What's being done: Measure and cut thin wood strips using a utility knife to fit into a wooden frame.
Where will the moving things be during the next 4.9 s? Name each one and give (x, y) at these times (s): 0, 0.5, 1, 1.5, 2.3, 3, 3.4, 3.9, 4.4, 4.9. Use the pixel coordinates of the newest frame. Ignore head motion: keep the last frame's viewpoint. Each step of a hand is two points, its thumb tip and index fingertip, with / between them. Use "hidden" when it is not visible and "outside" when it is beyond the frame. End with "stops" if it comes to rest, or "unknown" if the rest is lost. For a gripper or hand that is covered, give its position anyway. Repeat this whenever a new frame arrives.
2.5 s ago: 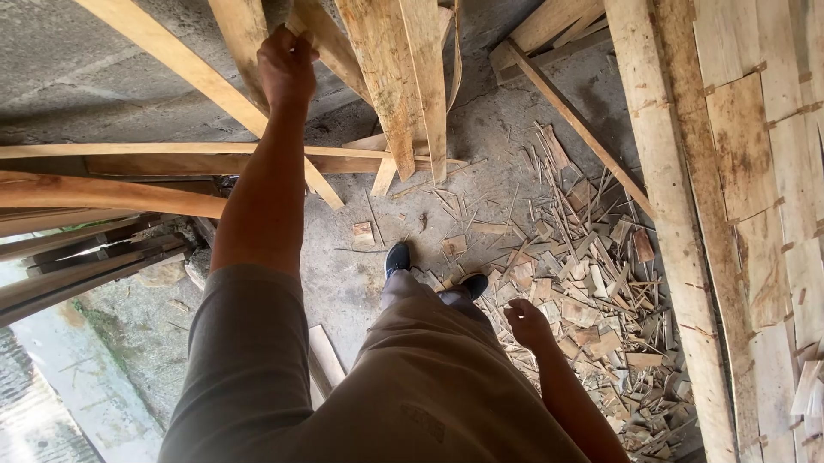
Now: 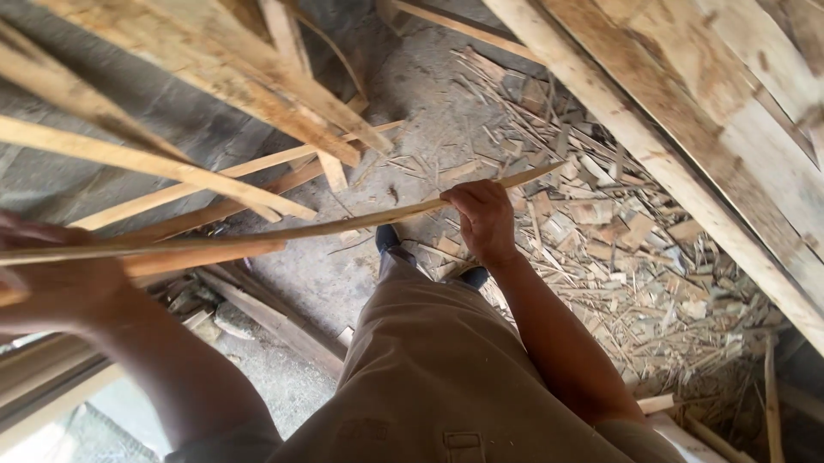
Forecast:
long thin wood strip: (264, 237) (334, 91) (523, 122) (631, 159) (760, 213) outside outside outside outside outside
right hand: (454, 199)/(445, 196) (539, 171)/(526, 160) (640, 192)/(658, 185) (803, 312)/outside (812, 403)/(816, 403) outside outside outside outside outside

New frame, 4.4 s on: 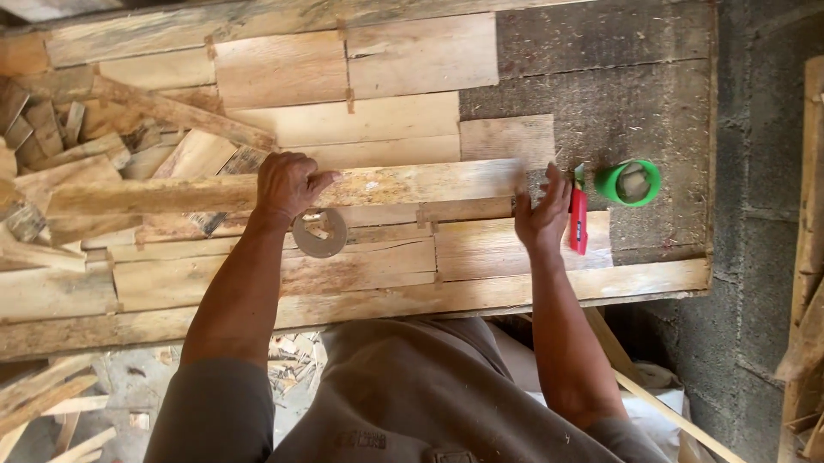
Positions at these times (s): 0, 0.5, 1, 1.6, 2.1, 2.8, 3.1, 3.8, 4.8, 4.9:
long thin wood strip: (290, 188) (288, 184) (282, 165) (282, 161) (282, 158) (281, 156) (279, 158) (283, 157) (295, 162) (294, 170)
red utility knife: (578, 215) (578, 215) (578, 215) (578, 215) (578, 215) (578, 215) (578, 215) (578, 215) (583, 193) (584, 199)
left hand: (343, 180)/(305, 188) (374, 142)/(360, 137) (458, 121)/(439, 90) (453, 124)/(438, 91) (450, 125)/(438, 92) (449, 125)/(439, 94) (456, 124)/(439, 92) (475, 128)/(439, 90) (477, 138)/(455, 107) (476, 153)/(456, 123)
right hand: (523, 188)/(549, 166) (496, 156)/(511, 152) (488, 146)/(504, 139) (486, 148)/(503, 142) (486, 149)/(499, 147) (487, 145)/(497, 145) (488, 145)/(505, 140) (508, 150)/(522, 137) (556, 210)/(576, 196) (566, 212)/(590, 200)

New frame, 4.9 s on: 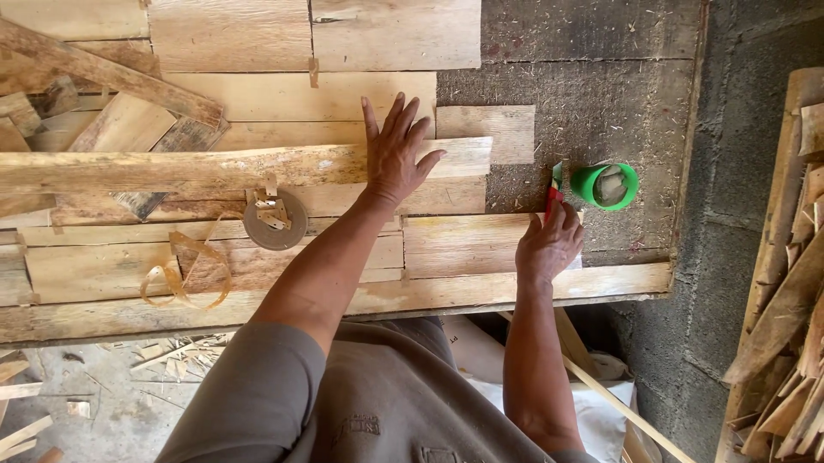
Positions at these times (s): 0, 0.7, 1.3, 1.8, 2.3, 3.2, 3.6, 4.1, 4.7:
long thin wood strip: (238, 168) (217, 187) (170, 194) (298, 193) (594, 182) (547, 211) (507, 210) (496, 202) (486, 198)
red utility knife: (554, 202) (538, 216) (509, 252) (476, 283) (513, 323) (519, 325) (516, 311) (498, 290) (493, 293)
left hand: (444, 151)/(423, 118) (251, 182)/(241, 164) (198, 184)/(222, 169) (293, 147)/(296, 129) (614, 82)/(585, 104) (519, 227)/(522, 196) (495, 209)/(491, 200) (469, 186)/(460, 172) (471, 71)/(473, 6)
right hand: (535, 214)/(559, 202) (533, 228)/(544, 211) (494, 242)/(500, 246) (448, 262)/(461, 253) (428, 305)/(560, 256) (505, 331)/(498, 299) (480, 305)/(532, 278) (474, 297)/(510, 269) (474, 303)/(504, 277)

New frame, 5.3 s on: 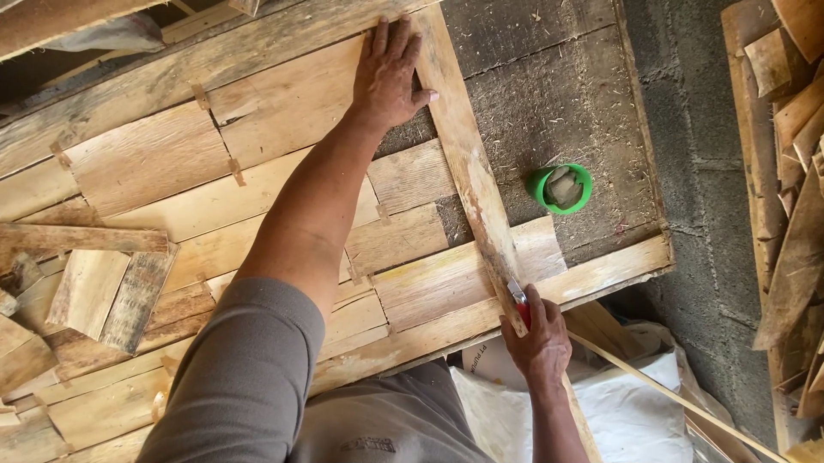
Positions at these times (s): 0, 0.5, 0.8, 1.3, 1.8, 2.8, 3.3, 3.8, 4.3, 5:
red utility knife: (521, 307) (519, 307) (518, 304) (518, 306) (511, 300) (508, 290) (507, 299) (502, 293) (494, 286) (497, 285)
left hand: (435, 100)/(414, 29) (436, 107)/(412, 31) (435, 103)/(412, 23) (429, 93)/(403, 28) (427, 88)/(398, 17) (491, 269)/(500, 237) (484, 256)/(503, 232) (480, 254)/(502, 228) (476, 250)/(501, 227) (481, 256)/(502, 231)
right hand: (504, 321)/(529, 287) (500, 319)/(527, 286) (498, 315)/(527, 285) (499, 307)/(528, 286) (498, 298)/(521, 283) (495, 296)/(519, 280) (496, 302)/(495, 297) (490, 298)/(511, 287) (484, 291)/(505, 282) (486, 291)/(507, 279)

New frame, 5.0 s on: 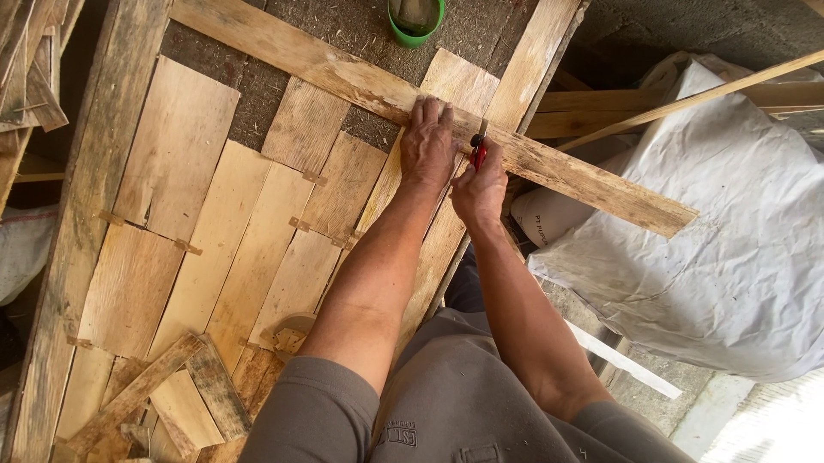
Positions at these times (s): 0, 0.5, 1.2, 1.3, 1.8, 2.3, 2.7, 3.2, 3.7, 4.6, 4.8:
long thin wood strip: (431, 116) (430, 114) (423, 108) (422, 107) (429, 105) (432, 104) (360, 181) (221, 266) (241, 232) stops
red utility knife: (479, 154) (485, 147) (484, 147) (483, 147) (523, 135) (545, 148) (494, 172) (276, 227) (268, 217) (255, 207) (257, 206)
left hand: (449, 141)/(447, 102) (456, 141)/(447, 99) (454, 137)/(443, 97) (454, 137)/(442, 97) (440, 128)/(443, 93) (441, 110)/(440, 107) (393, 189)/(400, 177) (256, 280)/(214, 268) (251, 229)/(232, 207) (260, 223)/(242, 200) (261, 223)/(241, 200)
right hand: (473, 167)/(485, 141) (487, 161)/(490, 134) (479, 157)/(483, 129) (479, 158)/(483, 130) (497, 171)/(527, 127) (529, 181)/(546, 136) (489, 197)/(489, 154) (295, 239)/(252, 211) (278, 221)/(257, 204) (258, 212)/(245, 196) (258, 212)/(246, 196)

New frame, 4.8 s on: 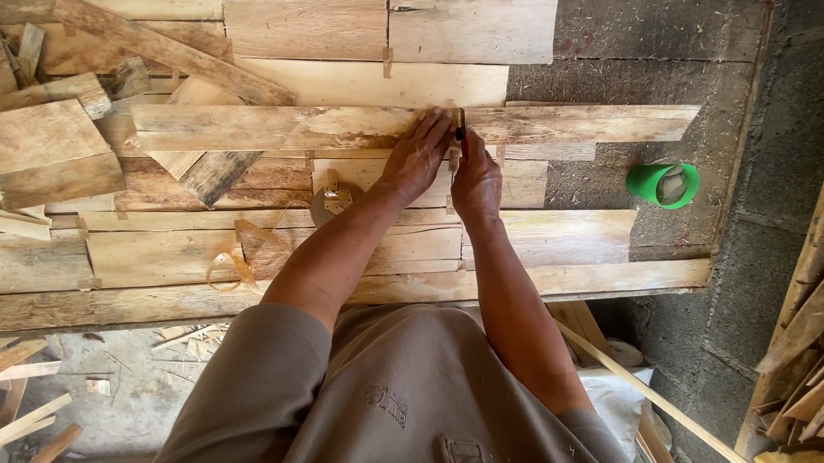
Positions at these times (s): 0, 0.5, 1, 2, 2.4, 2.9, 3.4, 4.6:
red utility knife: (465, 145) (465, 139) (466, 142) (464, 159) (465, 165) (467, 175) (462, 137) (463, 157)
right hand: (461, 149)/(469, 131) (474, 153)/(471, 128) (473, 157)/(469, 133) (471, 172)/(469, 149) (473, 180)/(470, 152) (472, 189)/(474, 163) (466, 146)/(467, 125) (467, 165)/(463, 150)

